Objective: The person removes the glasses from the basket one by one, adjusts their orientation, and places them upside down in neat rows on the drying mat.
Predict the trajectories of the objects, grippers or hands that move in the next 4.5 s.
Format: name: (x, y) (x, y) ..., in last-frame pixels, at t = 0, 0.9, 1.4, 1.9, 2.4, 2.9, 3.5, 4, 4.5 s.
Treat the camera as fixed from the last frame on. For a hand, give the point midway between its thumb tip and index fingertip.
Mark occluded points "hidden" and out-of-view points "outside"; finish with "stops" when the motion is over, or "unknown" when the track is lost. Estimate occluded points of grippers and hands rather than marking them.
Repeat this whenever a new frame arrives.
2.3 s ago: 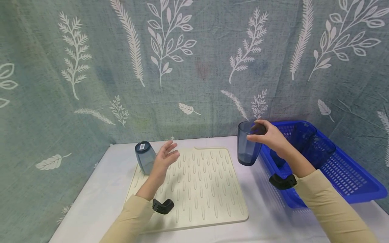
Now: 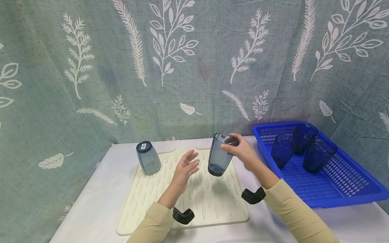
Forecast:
translucent blue drinking glass: (221, 155) (215, 152) (211, 150) (210, 149) (211, 148) (210, 148) (209, 147) (206, 146) (203, 145)
left hand: (189, 156) (193, 156) (194, 155) (192, 152) (192, 151) (191, 149) (191, 146) (189, 143) (187, 140)
right hand: (218, 140) (216, 138) (214, 138) (215, 138) (216, 138) (217, 137) (217, 139) (215, 139) (211, 144)

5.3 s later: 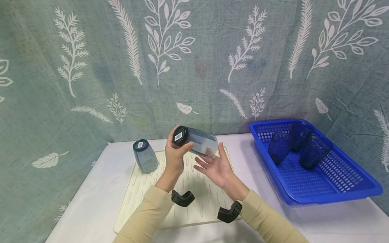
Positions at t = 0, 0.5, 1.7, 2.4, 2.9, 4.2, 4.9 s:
translucent blue drinking glass: (196, 141) (188, 139) (180, 140) (179, 142) (178, 145) (175, 152) (176, 152)
left hand: (179, 133) (173, 131) (169, 129) (172, 130) (172, 133) (169, 141) (168, 140)
right hand: (206, 146) (212, 147) (220, 150) (221, 148) (224, 146) (229, 147) (230, 147)

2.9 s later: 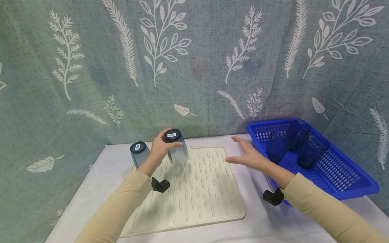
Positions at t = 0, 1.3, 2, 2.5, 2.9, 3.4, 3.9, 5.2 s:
translucent blue drinking glass: (176, 146) (173, 154) stops
left hand: (170, 135) (167, 143) (166, 141) (163, 137) (166, 143) (170, 149) (173, 154) (173, 159)
right hand: (221, 147) (226, 148) (228, 147) (232, 145) (239, 141) (253, 138) (261, 137) (269, 138)

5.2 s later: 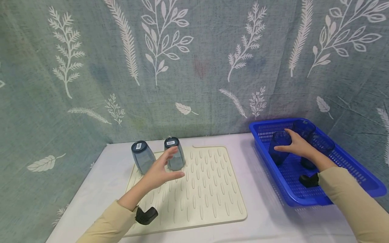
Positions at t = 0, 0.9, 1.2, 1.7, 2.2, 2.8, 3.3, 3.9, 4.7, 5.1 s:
translucent blue drinking glass: (280, 148) (279, 148) (279, 148) (279, 148) (280, 145) (282, 137) (276, 135) (259, 139) (240, 145) (234, 144)
right hand: (272, 138) (271, 139) (271, 139) (270, 139) (272, 136) (274, 126) (266, 122) (249, 124) (236, 127) (235, 126)

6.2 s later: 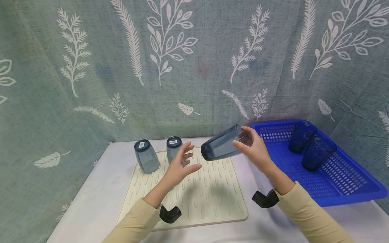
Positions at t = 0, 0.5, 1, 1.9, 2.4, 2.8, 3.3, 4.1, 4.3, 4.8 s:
translucent blue drinking glass: (224, 144) (219, 147) (216, 150) (214, 152) (213, 152) (212, 153) (210, 153) (200, 150) stops
left hand: (188, 152) (190, 151) (193, 151) (194, 152) (194, 152) (192, 151) (189, 150) (181, 144) (181, 143) (182, 140)
right hand: (230, 135) (228, 139) (225, 142) (222, 146) (220, 146) (219, 147) (217, 148) (219, 149) (221, 148) (226, 147)

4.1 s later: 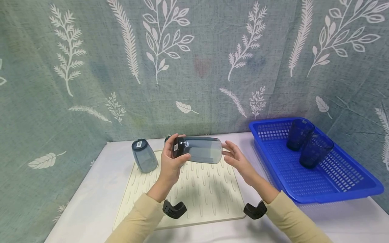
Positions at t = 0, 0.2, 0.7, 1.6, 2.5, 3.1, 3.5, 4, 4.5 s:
translucent blue drinking glass: (198, 149) (197, 149) (197, 147) (195, 148) (183, 153) (177, 153) (181, 150) (188, 148) (192, 148)
left hand: (178, 144) (179, 142) (179, 139) (180, 139) (171, 143) (166, 143) (173, 138) (182, 135) (187, 135)
right hand: (217, 147) (219, 147) (224, 145) (233, 144) (255, 136) (272, 132) (286, 131) (302, 133) (310, 138)

